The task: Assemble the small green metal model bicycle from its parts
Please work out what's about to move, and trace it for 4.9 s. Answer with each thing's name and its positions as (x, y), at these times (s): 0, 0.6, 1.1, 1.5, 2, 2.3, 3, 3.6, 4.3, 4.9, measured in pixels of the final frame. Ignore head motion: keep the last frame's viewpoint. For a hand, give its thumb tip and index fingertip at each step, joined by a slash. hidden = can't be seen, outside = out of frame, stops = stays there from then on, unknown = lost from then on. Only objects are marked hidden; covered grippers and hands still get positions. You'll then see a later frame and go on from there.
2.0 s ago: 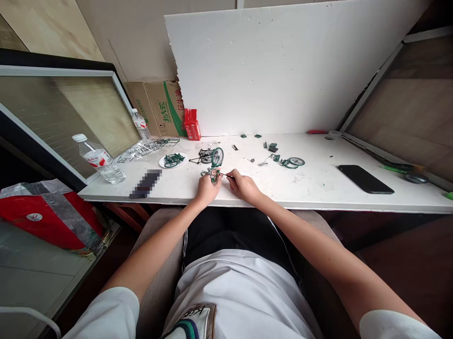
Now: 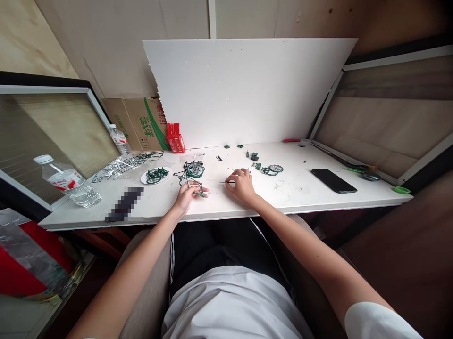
green model bicycle frame with wheel: (193, 181) (194, 181) (195, 181) (195, 181) (197, 181) (197, 181) (197, 182) (197, 182) (199, 180) (203, 182)
left hand: (199, 186)/(198, 184) (192, 177)/(199, 185) (195, 179)/(200, 185) (197, 181)/(200, 185) (198, 180)/(202, 185) (198, 180)/(202, 186) (200, 182)/(202, 186) (200, 182)/(202, 186) (208, 186)/(209, 185) (210, 187)/(211, 193)
right hand: (227, 182)/(226, 182) (239, 174)/(239, 173) unknown

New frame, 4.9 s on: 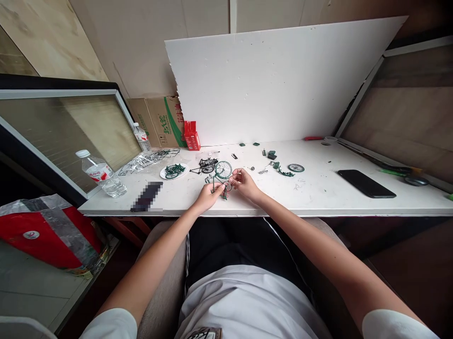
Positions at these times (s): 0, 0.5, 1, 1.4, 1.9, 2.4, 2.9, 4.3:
small black screwdriver: (246, 183) (245, 183) (240, 167) (232, 180) (231, 182) stops
right hand: (228, 179)/(233, 175) (249, 184)/(251, 184) (242, 167)/(242, 168) (236, 178)/(232, 180) (237, 180)/(231, 181) (235, 180)/(230, 181) (235, 181)/(227, 179) (230, 185)/(225, 180)

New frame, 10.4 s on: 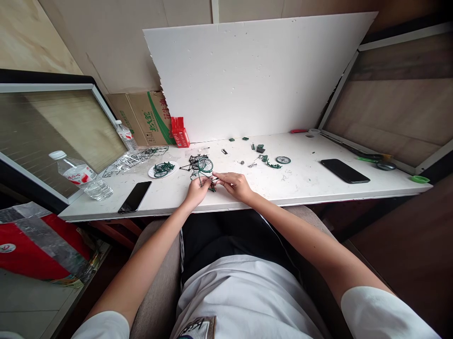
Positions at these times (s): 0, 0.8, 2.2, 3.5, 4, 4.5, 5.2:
right hand: (221, 181)/(212, 174) (227, 185)/(212, 172) (221, 179)/(212, 171) (219, 175)/(220, 178) stops

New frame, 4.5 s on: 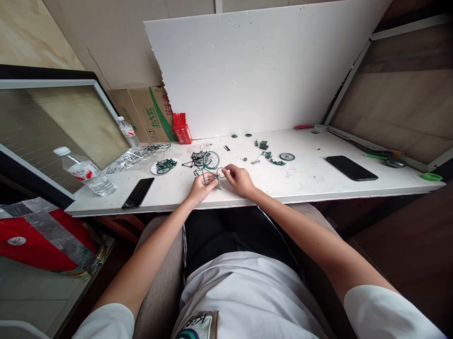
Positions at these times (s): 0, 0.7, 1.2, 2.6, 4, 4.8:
right hand: (223, 170)/(223, 173) (220, 174)/(221, 175) (220, 174)/(222, 174) (219, 179)/(220, 181) (225, 167)/(221, 171) (222, 171)/(222, 171)

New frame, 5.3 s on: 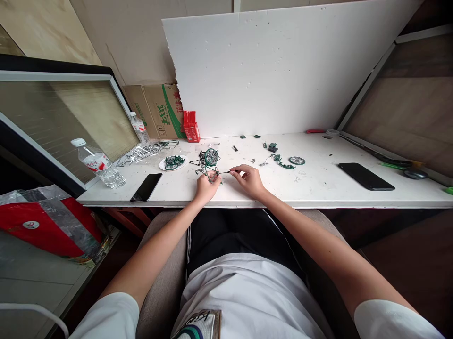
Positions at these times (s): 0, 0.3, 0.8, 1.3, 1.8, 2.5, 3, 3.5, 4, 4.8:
right hand: (230, 171)/(230, 172) (230, 172)/(228, 173) (228, 174)/(230, 178) (229, 173)/(234, 181) (229, 177)/(230, 177) (229, 178)/(230, 176) (229, 175)/(231, 179) (229, 177)/(231, 178) (229, 175)/(231, 178) (228, 176)/(227, 176)

